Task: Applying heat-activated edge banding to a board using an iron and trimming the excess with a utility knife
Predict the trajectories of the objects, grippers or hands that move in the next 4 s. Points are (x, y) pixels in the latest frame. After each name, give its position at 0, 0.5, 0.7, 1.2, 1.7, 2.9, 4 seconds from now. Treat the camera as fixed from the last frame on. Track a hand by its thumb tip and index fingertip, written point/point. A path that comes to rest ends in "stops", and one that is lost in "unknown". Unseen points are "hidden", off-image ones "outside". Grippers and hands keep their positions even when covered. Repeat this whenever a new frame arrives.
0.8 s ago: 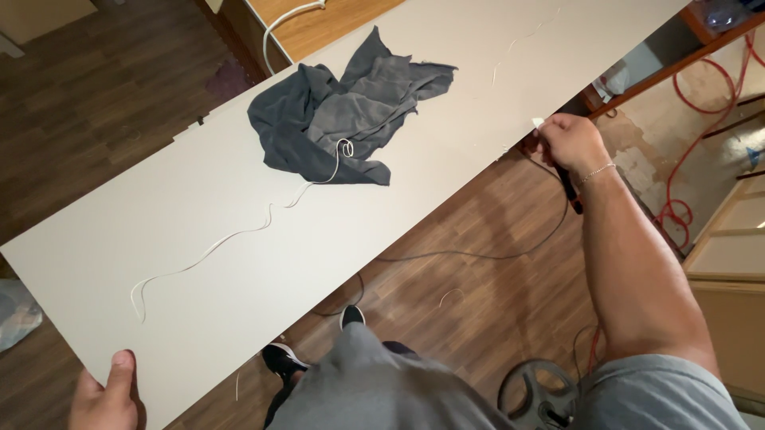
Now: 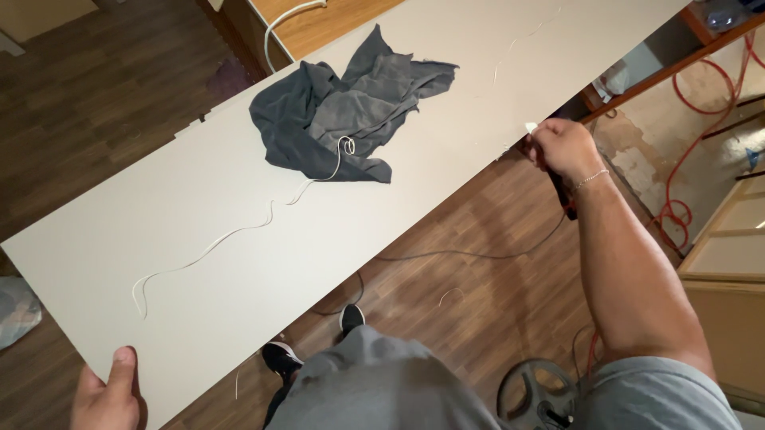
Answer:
black and red utility knife: (555, 177) (551, 180) (555, 177) (535, 192) (526, 199) (486, 230) (470, 243)
left hand: (125, 351)/(115, 348) (125, 352)/(117, 346) (124, 352)/(115, 344) (123, 350)/(122, 351) (124, 348)/(119, 344) (123, 350)/(123, 341) (121, 351)/(131, 345)
right hand: (539, 136)/(529, 145) (536, 138)/(527, 148) (541, 131)/(532, 140) (521, 148)/(511, 157) (511, 156)/(501, 164) (473, 183)/(467, 190) (456, 194)/(451, 204)

